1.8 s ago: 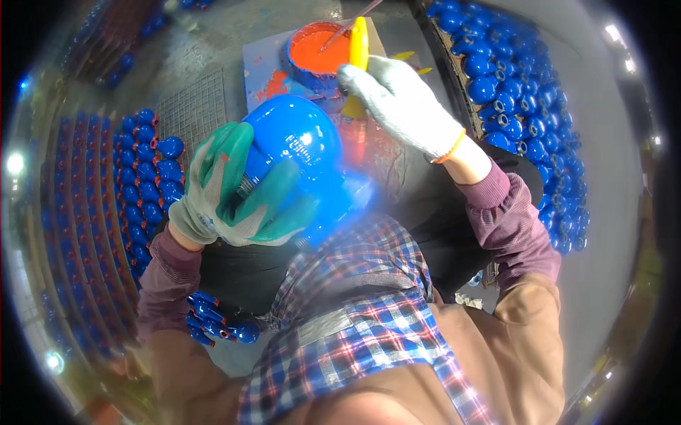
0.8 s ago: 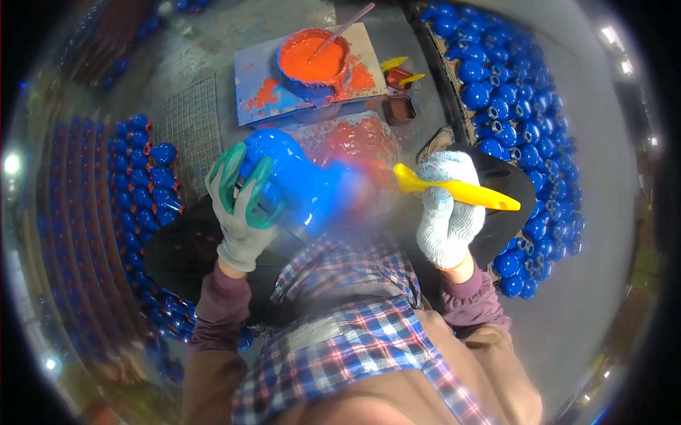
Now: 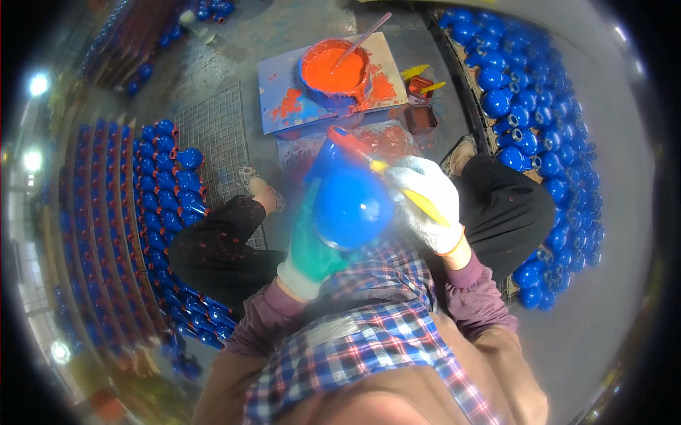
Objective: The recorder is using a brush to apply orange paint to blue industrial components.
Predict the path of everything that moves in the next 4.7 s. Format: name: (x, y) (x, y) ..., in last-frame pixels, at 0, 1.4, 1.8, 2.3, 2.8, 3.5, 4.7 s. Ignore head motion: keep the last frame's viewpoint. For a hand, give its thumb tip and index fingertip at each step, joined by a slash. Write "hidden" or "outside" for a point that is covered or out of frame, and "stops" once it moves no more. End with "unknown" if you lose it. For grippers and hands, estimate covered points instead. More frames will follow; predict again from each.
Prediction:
yellow-handled paintbrush: (396, 183) (421, 160) (431, 143) (382, 132) (397, 188) (428, 166) (363, 71)
blue pump housing: (344, 197) (325, 211) (329, 199) (340, 203) (347, 198) (321, 205) (257, 144)
left hand: (309, 186)/(353, 185) (296, 202)/(319, 191) (309, 204)/(320, 192) (332, 209)/(329, 201) (315, 185)/(335, 174) (292, 196)/(313, 182) (235, 146)/(266, 131)
right hand: (394, 195)/(390, 174) (410, 172)/(416, 153) (432, 142)/(432, 125) (373, 140)/(378, 126) (386, 193)/(389, 179) (426, 172)/(429, 160) (355, 76)/(368, 73)

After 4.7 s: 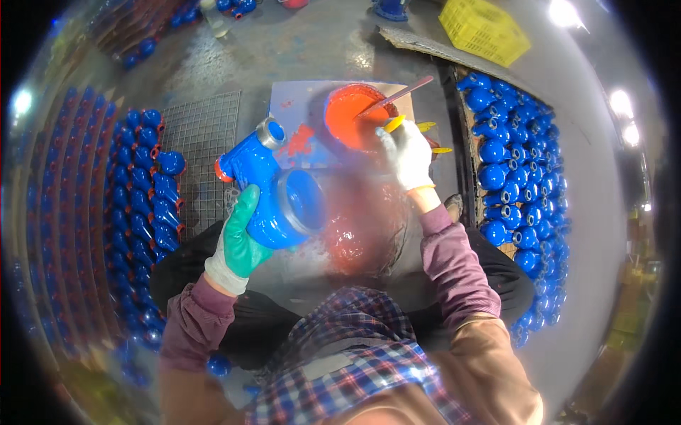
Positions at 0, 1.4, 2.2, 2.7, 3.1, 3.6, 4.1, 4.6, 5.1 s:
yellow-handled paintbrush: (389, 127) (436, 174) (446, 225) (427, 246) (422, 250) (471, 192) (411, 182) (467, 226) (444, 235)
blue pump housing: (271, 189) (357, 263) (314, 217) (329, 197) (327, 200) (332, 202) (357, 244) (350, 233) (351, 225)
left hand: (249, 188)/(282, 174) (347, 284)/(374, 280) (317, 254)/(310, 223) (323, 191)/(333, 176) (297, 166)/(342, 179) (332, 226)/(319, 169) (332, 259)/(355, 238) (333, 249)/(344, 214) (346, 239)/(332, 201)
right hand: (381, 131)/(393, 130) (425, 181)/(427, 160) (434, 228)/(437, 213) (418, 255)/(425, 236) (415, 264)/(420, 244) (473, 191)/(468, 185) (402, 176)/(406, 182) (467, 224)/(464, 209) (434, 236)/(444, 224)

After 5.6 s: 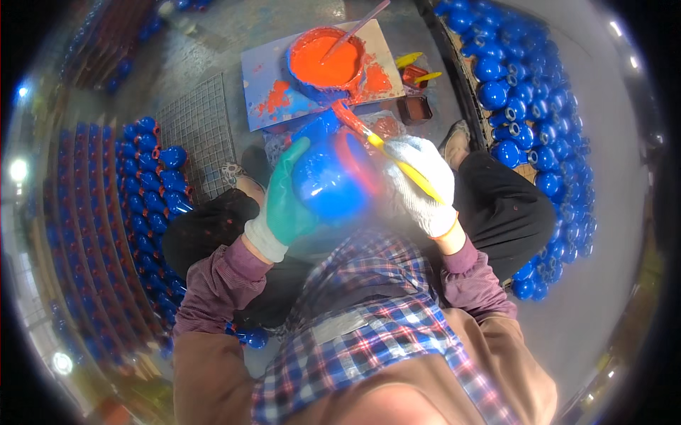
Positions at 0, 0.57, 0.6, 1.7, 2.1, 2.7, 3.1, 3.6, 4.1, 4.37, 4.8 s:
yellow-handled paintbrush: (392, 157) (431, 151) (436, 149) (411, 132) (392, 166) (457, 130) (453, 92) (424, 76) (406, 96) (561, 165) (547, 246)
blue pump housing: (332, 172) (317, 173) (322, 175) (332, 170) (318, 163) (159, 197) (179, 237) (249, 308) hidden hidden hidden
left hand: (297, 138)/(339, 143) (270, 156)/(321, 158) (271, 156)/(322, 158) (342, 193)/(321, 159) (272, 138)/(322, 141) (146, 196)/(185, 158) (161, 255)/(172, 221) (257, 292)/(259, 304) (272, 214)/(264, 214) (267, 191)/(260, 186) (238, 202)/(234, 196)
right hand: (390, 168)/(390, 149) (419, 168)/(417, 152) (427, 161)/(428, 144) (402, 133)/(407, 119) (389, 177)/(387, 162) (461, 141)/(464, 122) (455, 97)/(455, 82) (410, 90)/(409, 73) (417, 118)/(398, 89) (544, 174)/(549, 153) (535, 255)/(539, 246)

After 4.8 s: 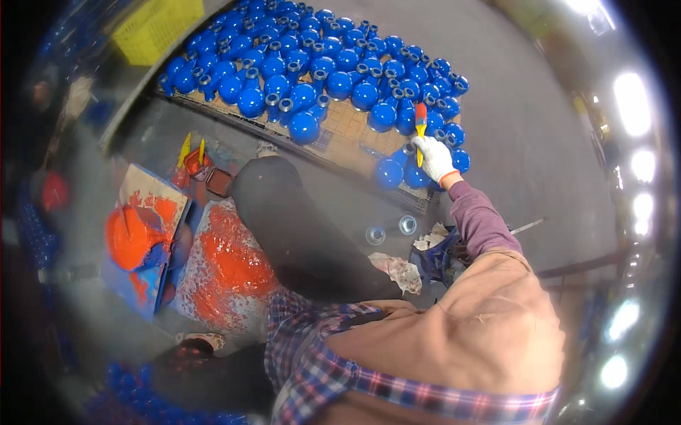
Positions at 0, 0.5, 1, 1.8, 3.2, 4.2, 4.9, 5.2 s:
yellow-handled paintbrush: (420, 134) (401, 143) (379, 123) (172, 220) (154, 283) (175, 290) (203, 293) (206, 296)
blue pump housing: (395, 170) (386, 177) (324, 182) (191, 309) (199, 334) (200, 330) (219, 315) (223, 312)
left hand: (208, 360)/(204, 358) (210, 396)/(208, 391) (140, 403)/(127, 386) (168, 357)/(183, 310) (204, 365)/(202, 356) (195, 357)/(195, 352) (232, 337)/(207, 332) (200, 340)/(206, 315)
right hand: (420, 151)/(414, 142) (402, 168)/(398, 159) (368, 173)/(355, 149) (174, 245)/(159, 221) (165, 300)/(154, 289) (178, 303)/(165, 294) (205, 295)/(190, 290) (215, 302)/(199, 298)

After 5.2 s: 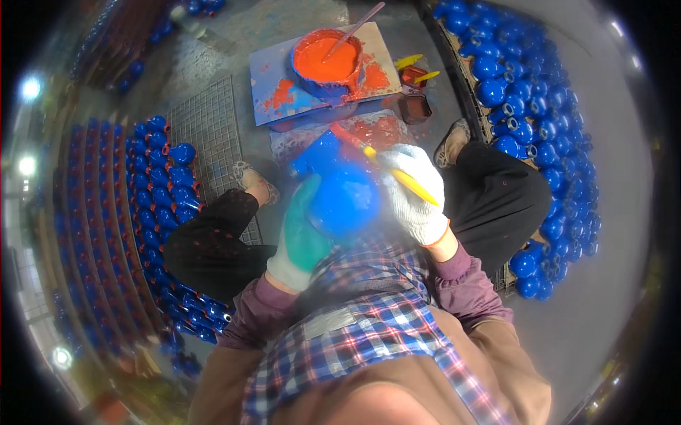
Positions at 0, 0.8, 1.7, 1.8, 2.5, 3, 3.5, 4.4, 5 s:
yellow-handled paintbrush: (385, 165) (427, 165) (416, 169) (414, 168) (465, 141) (436, 110) (401, 73) (397, 68) (343, 82)
blue pump housing: (336, 186) (303, 208) (319, 210) (320, 210) (290, 190) (283, 188) (275, 130) (271, 141) (337, 194)
left hand: (310, 183)/(330, 173) (281, 199)/(314, 196) (283, 203)/(299, 197) (284, 202)/(300, 197) (231, 200)/(270, 177) (236, 181)/(286, 163) (233, 125)/(282, 120) (276, 163)/(264, 121) (330, 238)/(349, 218)
right hand: (381, 175)/(383, 159) (427, 179)/(430, 158) (410, 181)/(415, 160) (408, 182)/(413, 161) (471, 147)/(475, 129) (441, 108)/(439, 99) (400, 71)/(399, 67) (399, 63)/(397, 65) (337, 72)/(343, 79)

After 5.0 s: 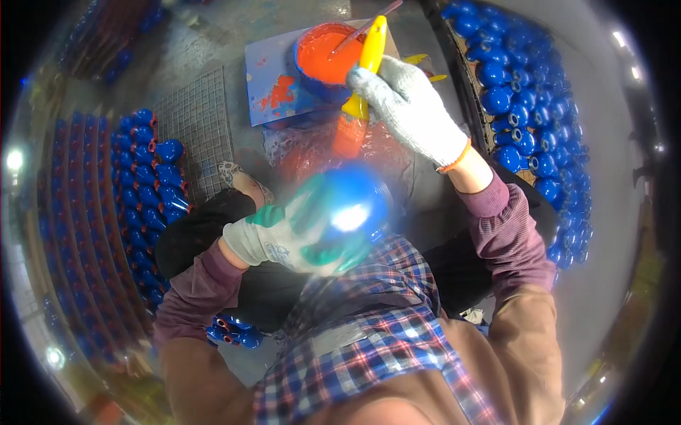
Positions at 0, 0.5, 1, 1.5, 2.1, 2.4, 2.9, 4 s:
yellow-handled paintbrush: (362, 90) (422, 128) (422, 141) (401, 178) (449, 141) (383, 106) (394, 120) (403, 166)
blue pump housing: (346, 210) (335, 207) (283, 174) (282, 138) (284, 137) (328, 191) (327, 187) (331, 176)
left hand: (337, 255)/(360, 239) (320, 226)/(338, 208) (291, 200)/(264, 159) (260, 131)/(297, 125) (270, 145)/(283, 124) (312, 213)/(316, 172) (302, 208)/(317, 171) (327, 172)/(340, 160)
right hand: (358, 79)/(360, 85) (424, 128)/(413, 109) (417, 144)/(414, 125) (398, 192)/(399, 169) (449, 143)/(444, 127) (375, 83)/(385, 100) (387, 110)/(393, 113) (399, 177)/(406, 158)

